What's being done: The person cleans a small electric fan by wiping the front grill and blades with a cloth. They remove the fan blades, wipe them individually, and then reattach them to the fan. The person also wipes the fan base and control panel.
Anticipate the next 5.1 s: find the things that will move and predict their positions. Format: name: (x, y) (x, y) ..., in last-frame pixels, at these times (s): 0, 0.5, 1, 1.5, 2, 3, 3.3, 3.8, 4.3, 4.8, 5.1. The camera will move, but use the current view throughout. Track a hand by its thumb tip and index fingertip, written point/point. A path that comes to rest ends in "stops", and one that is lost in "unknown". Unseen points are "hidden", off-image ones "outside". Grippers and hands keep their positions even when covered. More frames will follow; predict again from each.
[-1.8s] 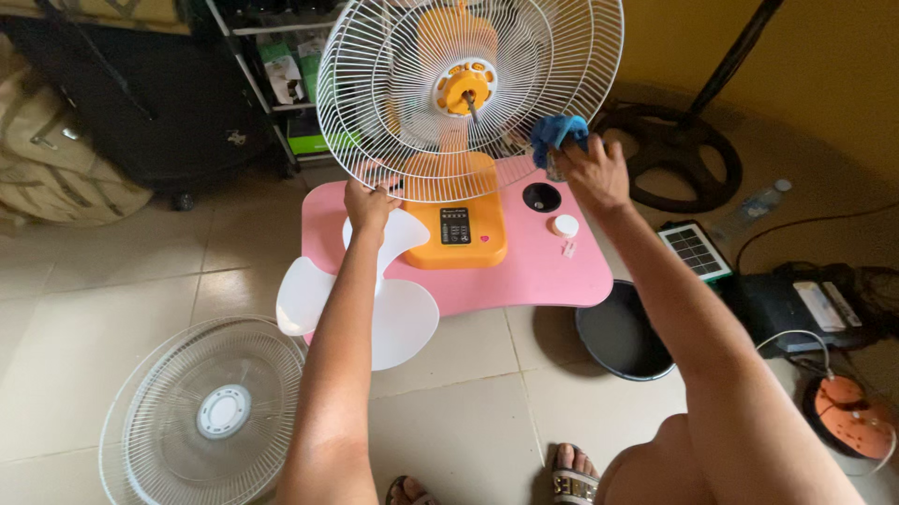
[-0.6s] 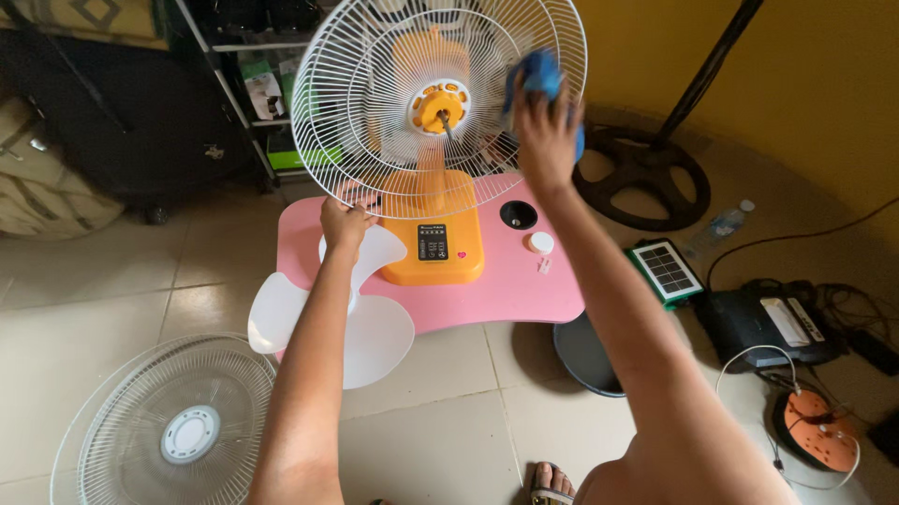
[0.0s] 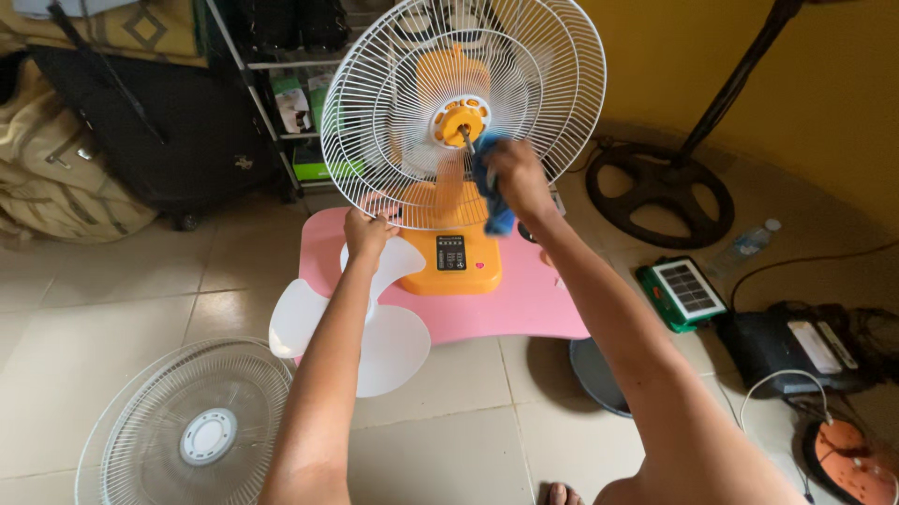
blue cleaning cloth: (490, 180) (483, 148) (436, 193) (469, 61) (449, 190) (404, 113) (485, 35) (443, 35) (402, 92) (519, 150) (465, 187)
left hand: (383, 216)/(379, 195) (383, 218)/(380, 196) (375, 200)/(367, 176) (349, 167)/(346, 142) (347, 173)/(348, 147) (330, 134)/(328, 106) (329, 140)/(327, 109) (333, 141)/(332, 109) stops
right hand: (503, 168)/(487, 157) (485, 193)/(484, 157) (454, 175)/(439, 158) (436, 119)/(455, 55) (459, 217)/(433, 198) (397, 151)/(377, 145) (489, 61)/(489, 30) (413, 69)/(449, 20) (421, 97)/(412, 75) (520, 160)/(535, 141) (452, 216)/(455, 178)

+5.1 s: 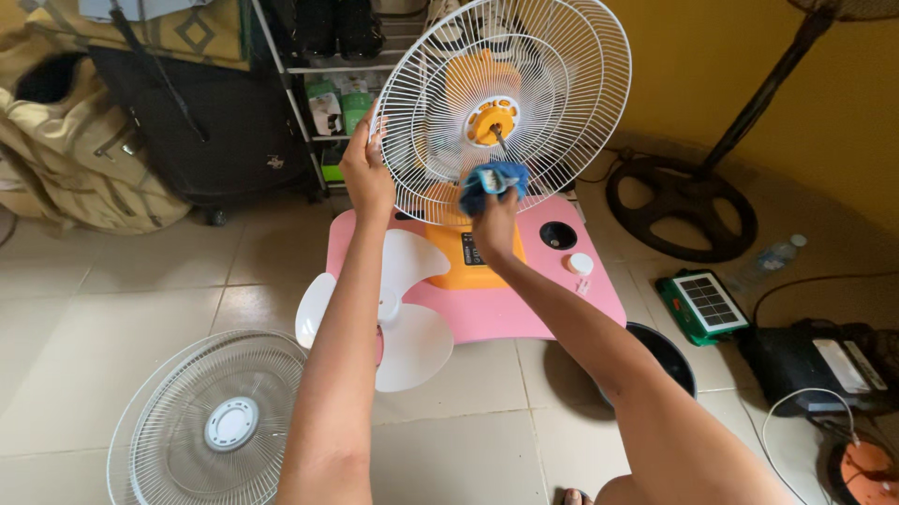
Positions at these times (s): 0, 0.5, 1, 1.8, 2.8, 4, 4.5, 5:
blue cleaning cloth: (493, 185) (419, 132) (543, 61) (464, 204) (531, 244) (524, 301) stops
white three-blade fan propeller: (381, 304) (381, 304) (381, 304) (381, 304) (381, 304) (374, 319) (364, 325) (365, 260)
left hand: (370, 139)/(374, 105) (373, 138)/(373, 106) (370, 137)/(370, 106) (374, 138)/(374, 110) (417, 220)/(402, 204) (422, 289)/(413, 230) (335, 265)/(330, 252) (306, 266)/(300, 260)
right hand: (478, 214)/(484, 176) (425, 122)/(424, 104) (535, 60)/(594, 18) (474, 232)/(467, 215) (518, 204)/(527, 197) (528, 275)/(518, 244) stops

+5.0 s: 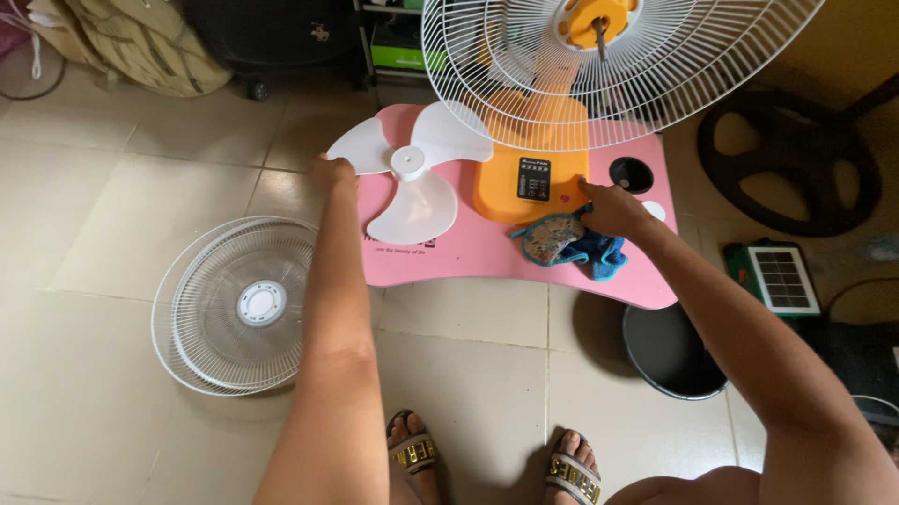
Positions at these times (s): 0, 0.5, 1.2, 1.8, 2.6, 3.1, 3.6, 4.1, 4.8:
blue cleaning cloth: (572, 244) (572, 244) (572, 244) (660, 63) outside (545, 127) (529, 60) (529, 126) outside
orange table fan with white rear grill: (573, 67) (575, 68) (574, 76) (579, 72) stops
left hand: (342, 158)/(337, 150) (499, 187)/(492, 151) (505, 189)/(490, 165) (466, 126)/(475, 93) (467, 131)/(480, 91) (462, 136)/(478, 95) (470, 129)/(478, 98) stops
right hand: (587, 218)/(581, 179) (573, 205)/(587, 187) (594, 212)/(589, 201) (622, 92)/(680, 48) (531, 27)/outside (563, 163)/(529, 145) (538, 96)/(508, 65) (539, 155)/(505, 135) outside

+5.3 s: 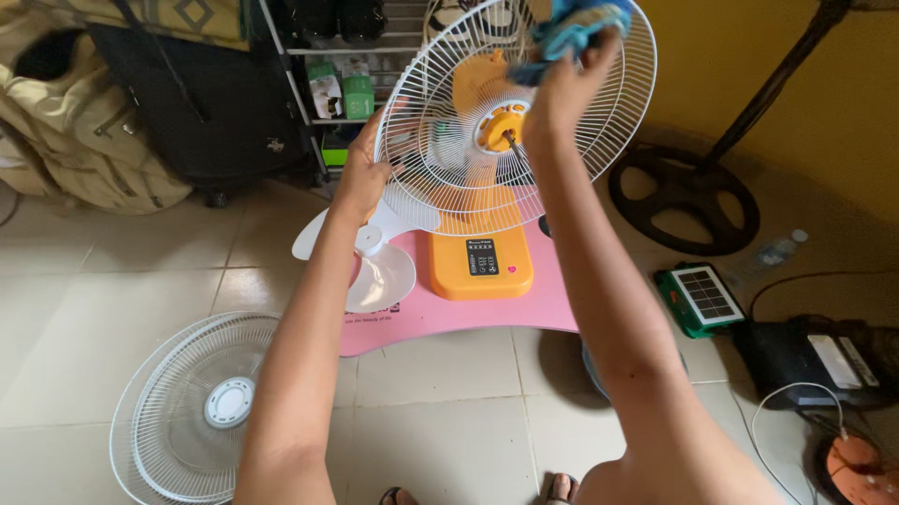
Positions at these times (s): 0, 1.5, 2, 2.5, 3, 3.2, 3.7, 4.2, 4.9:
blue cleaning cloth: (573, 35) (415, 128) (537, 94) (504, 183) (504, 130) (509, 137) (509, 182) (587, 96) (438, 166)
left hand: (391, 173)/(399, 103) (387, 172)/(395, 106) (387, 171)/(398, 106) (388, 170)/(396, 105) (389, 168)/(395, 107) (389, 172)/(396, 109) (387, 174)/(395, 108) (390, 170)/(397, 108) (416, 206)/(416, 182)
right hand: (561, 49)/(607, 27) (426, 150)/(420, 132) (527, 103)/(555, 67) (524, 190)/(513, 173) (517, 142)/(502, 119) (507, 145)/(509, 127) (519, 184)/(514, 179) (582, 133)/(586, 90) (451, 199)/(436, 182)

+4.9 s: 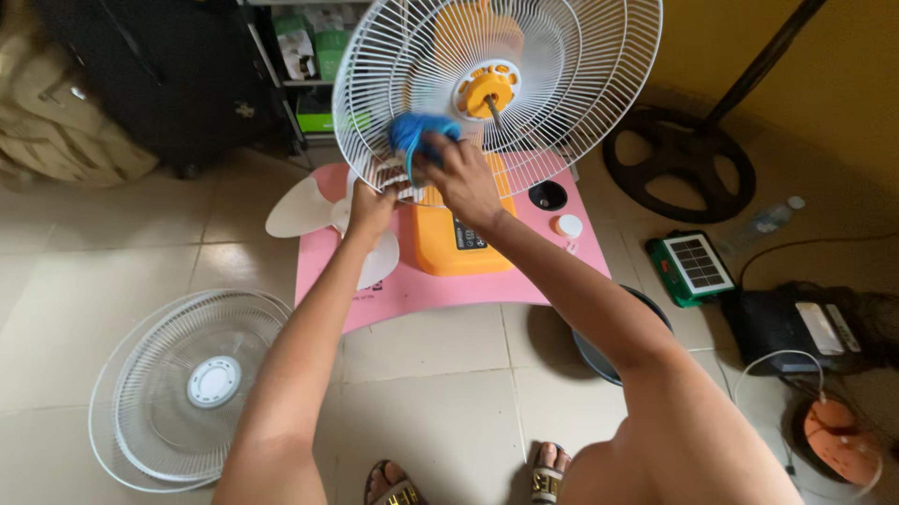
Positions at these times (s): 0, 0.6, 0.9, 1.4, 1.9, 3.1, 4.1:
blue cleaning cloth: (420, 140) (547, 137) (500, 169) (466, 181) (621, 51) (405, 158) (371, 107)
left hand: (398, 185)/(398, 158) (398, 187)/(396, 155) (400, 186)/(399, 157) (401, 188)/(400, 159) (401, 187)/(402, 160) (373, 155)/(390, 145) (345, 135)/(338, 102)
right hand: (435, 177)/(418, 158) (553, 161)/(547, 152) (490, 195)/(487, 186) (484, 209)/(460, 205) (617, 88)/(618, 48) (414, 164)/(411, 129) (386, 157)/(365, 139)

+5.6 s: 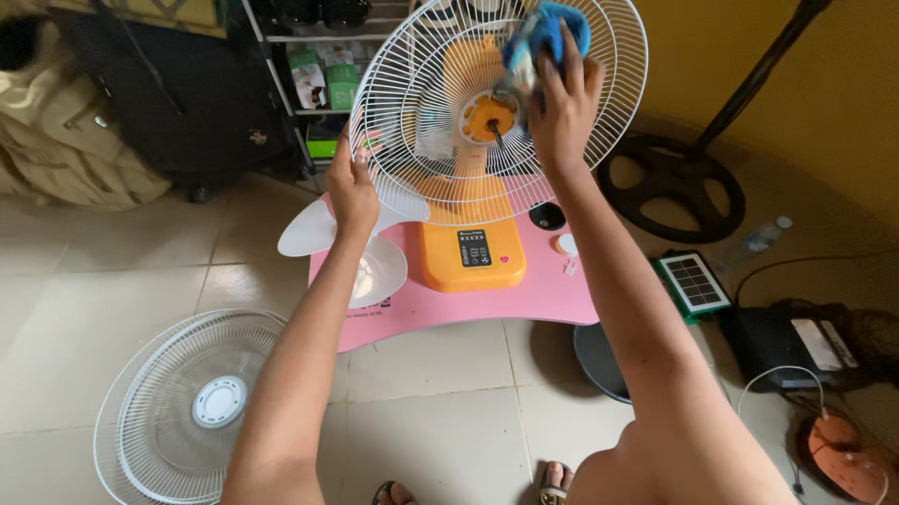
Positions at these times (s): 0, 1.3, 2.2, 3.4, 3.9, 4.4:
blue cleaning cloth: (542, 48) (456, 260) (456, 279) (517, 353) (545, 241) (619, 159)
white three-blade fan propeller: (355, 234) (362, 241) (199, 173) (534, 157) (565, 221) (543, 212)
left hand: (358, 148)/(355, 116) (361, 264)/(347, 229) (198, 185)/(192, 184) (535, 186)/(531, 164) (546, 254)/(542, 220) (538, 247)/(534, 221)
right hand: (534, 82)/(541, 59) (477, 273)/(461, 248) (481, 280)/(459, 267) (529, 333)/(518, 331) (532, 269)/(529, 251) (598, 190)/(639, 159)

